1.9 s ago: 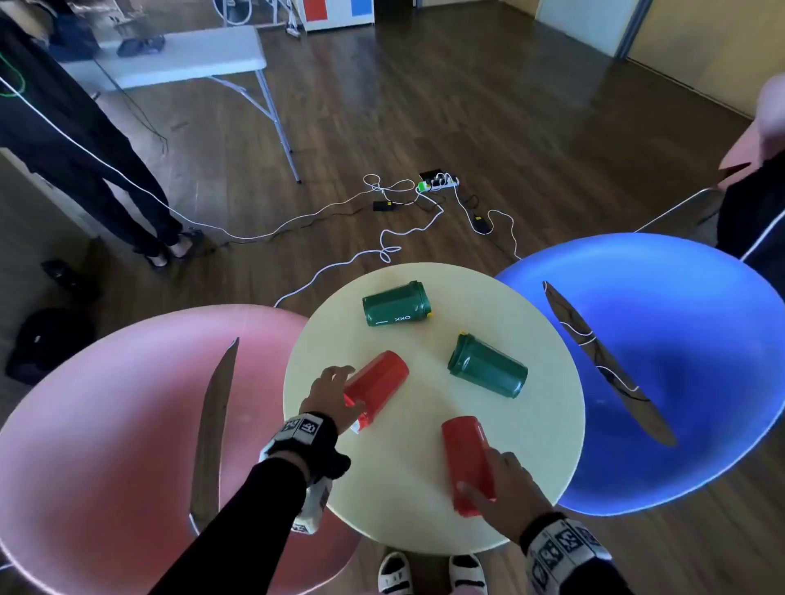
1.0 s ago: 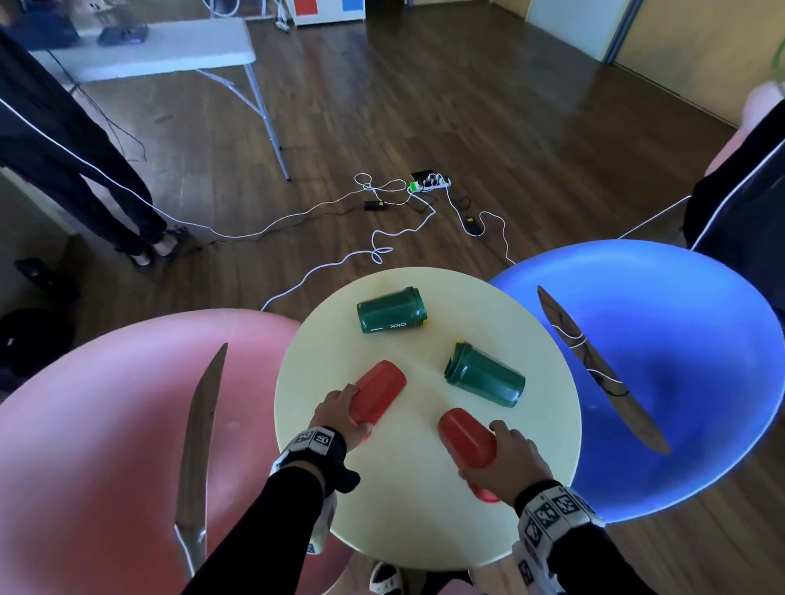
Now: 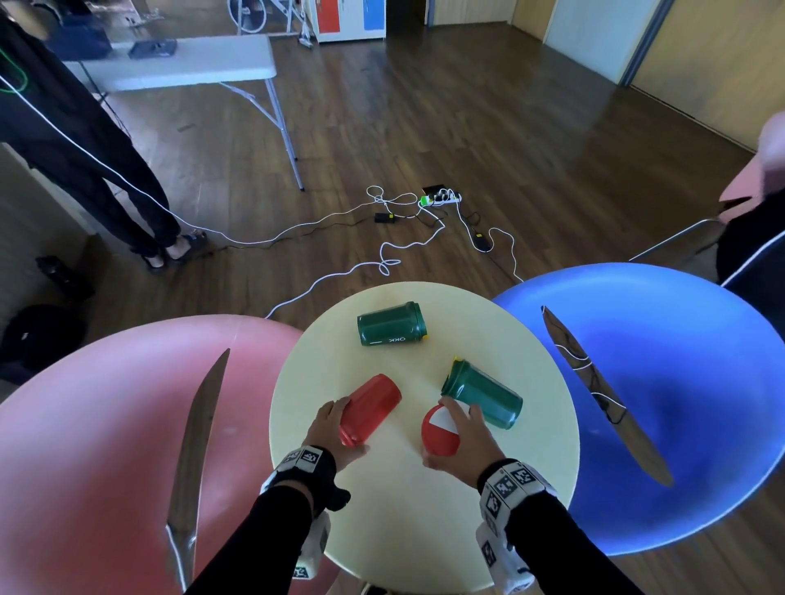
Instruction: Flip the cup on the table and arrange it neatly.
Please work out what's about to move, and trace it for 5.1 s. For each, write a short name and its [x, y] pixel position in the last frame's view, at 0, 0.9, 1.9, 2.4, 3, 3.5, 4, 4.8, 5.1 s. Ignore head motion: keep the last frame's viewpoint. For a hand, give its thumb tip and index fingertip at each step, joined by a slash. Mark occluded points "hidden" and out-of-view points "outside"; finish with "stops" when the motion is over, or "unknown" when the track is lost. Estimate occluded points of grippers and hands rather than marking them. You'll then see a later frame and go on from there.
red cup with red and white lid: [369, 409] [389, 393] stops
green cup with green and yellow lid: [485, 394] [485, 394] [474, 391] [465, 392] [492, 382] [504, 382] [506, 388] stops
left hand: [368, 447]/[347, 399] [405, 407]/[394, 366] [411, 401]/[401, 366] [410, 403]/[398, 366] [411, 402]/[398, 366] [411, 401]/[398, 365] [410, 398]/[389, 357] [412, 395]/[385, 363] [408, 399]/[384, 363]
right hand: [423, 462]/[438, 401] [423, 460]/[440, 399] [471, 387]/[470, 354] [469, 404]/[450, 359] [493, 401]/[492, 361] [497, 408]/[513, 374] [498, 414]/[509, 365] [422, 335]/[420, 294] [416, 341]/[408, 293]

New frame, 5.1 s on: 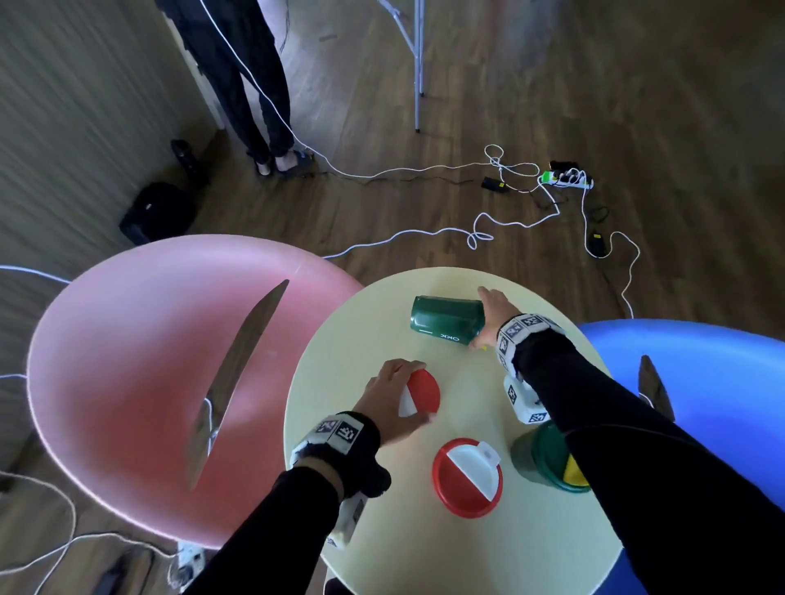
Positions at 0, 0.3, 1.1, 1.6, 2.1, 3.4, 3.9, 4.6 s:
red cup with red and white lid: [420, 395] [420, 396] [419, 396] [419, 395] [419, 397] [420, 397] [418, 404] [419, 411]
red cup with red and white lid: [467, 477] [467, 477] [467, 477] [467, 477] [467, 477] [467, 484] [466, 482] [470, 495]
green cup with green and yellow lid: [448, 319] [446, 320] [465, 333] [479, 342] stops
left hand: [433, 415]/[423, 364] [433, 416]/[422, 364] [434, 416]/[424, 366] [436, 415]/[423, 366] [439, 418]/[422, 366] [433, 414]/[424, 363] [424, 432]/[418, 365] [417, 439]/[427, 373]
right hand: [470, 350]/[481, 291] [469, 349]/[475, 305] [476, 350]/[490, 308] [461, 355]/[486, 309] [510, 395]/[532, 350] [454, 484]/[504, 450] [437, 508]/[485, 443] [454, 539]/[488, 451]

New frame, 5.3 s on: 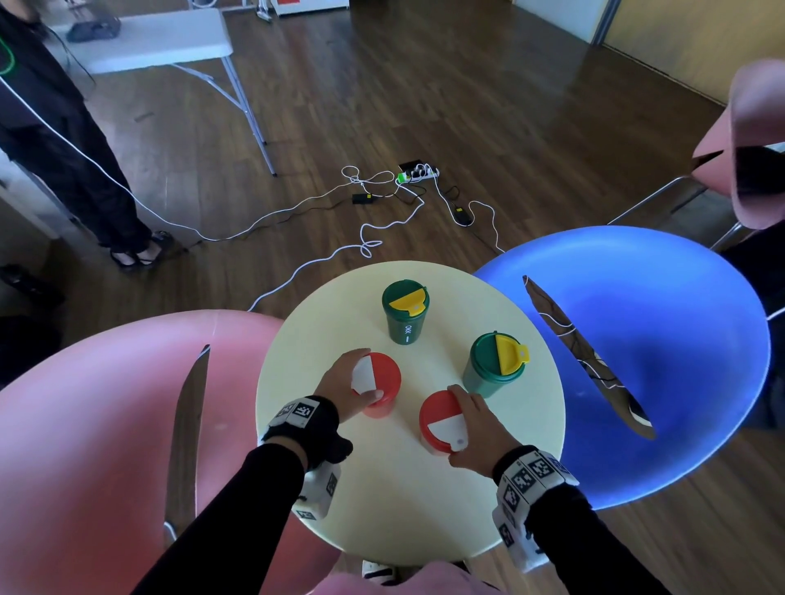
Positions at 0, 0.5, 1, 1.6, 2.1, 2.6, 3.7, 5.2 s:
red cup with red and white lid: [377, 382] [378, 375] [376, 366] stops
red cup with red and white lid: [444, 422] [440, 418] [428, 407] [410, 402] stops
green cup with green and yellow lid: [494, 363] [494, 363] [494, 363] [494, 363] [494, 363] [488, 360] [448, 360] [444, 361]
green cup with green and yellow lid: [405, 309] [405, 309] [405, 309] [405, 309] [405, 309] [405, 309] [405, 309] [409, 327]
left hand: [378, 392]/[366, 349] [386, 394]/[367, 343] [380, 372]/[364, 335] stops
right hand: [447, 457]/[451, 385] [437, 452]/[447, 384] [419, 439]/[437, 373] [402, 433]/[422, 369] [398, 434]/[422, 366] [485, 383]/[498, 327] [450, 392]/[454, 334] [409, 297]/[398, 283]

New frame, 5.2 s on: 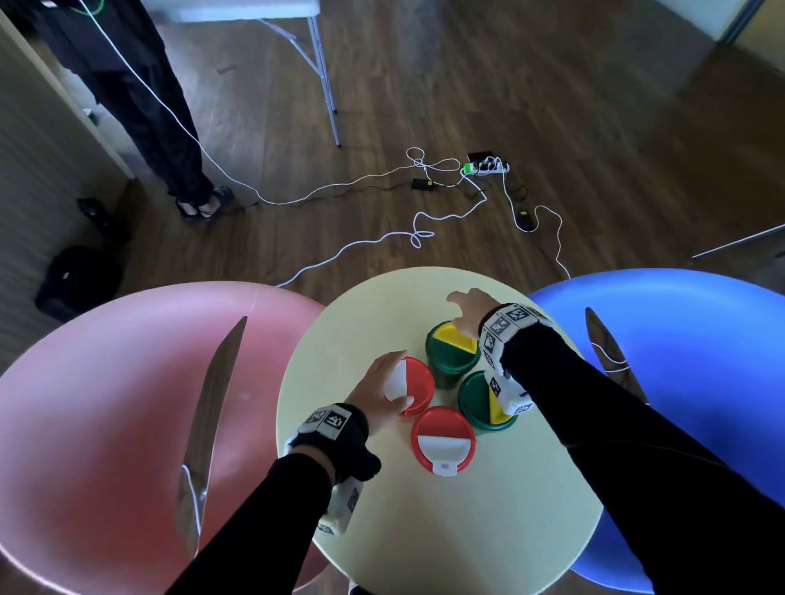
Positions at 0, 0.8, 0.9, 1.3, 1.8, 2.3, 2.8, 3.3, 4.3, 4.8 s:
right hand: [458, 320]/[448, 299] [445, 347]/[451, 325] [447, 351]/[449, 326] [449, 349]/[443, 324] [450, 349]/[442, 322] [449, 349]/[438, 323] [455, 342]/[451, 300] [493, 442]/[488, 371] [497, 433]/[501, 370] [487, 440]/[507, 357]

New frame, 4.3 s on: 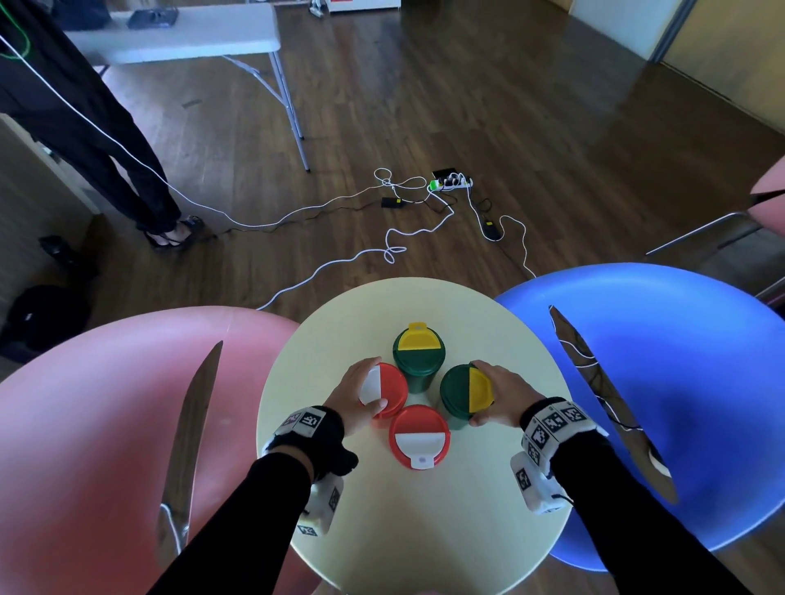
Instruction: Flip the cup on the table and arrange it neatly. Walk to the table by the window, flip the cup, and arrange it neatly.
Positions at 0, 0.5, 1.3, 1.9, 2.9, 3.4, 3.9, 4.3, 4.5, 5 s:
left hand: [382, 399]/[378, 357] [381, 399]/[376, 359] [382, 399]/[376, 358] [388, 403]/[379, 357] [390, 415]/[377, 359] [381, 434]/[338, 360] unknown
right hand: [468, 426]/[469, 367] [459, 433]/[472, 353] [424, 470]/[423, 399] [463, 446]/[452, 369] [468, 420]/[467, 356] [469, 439]/[495, 363] unknown

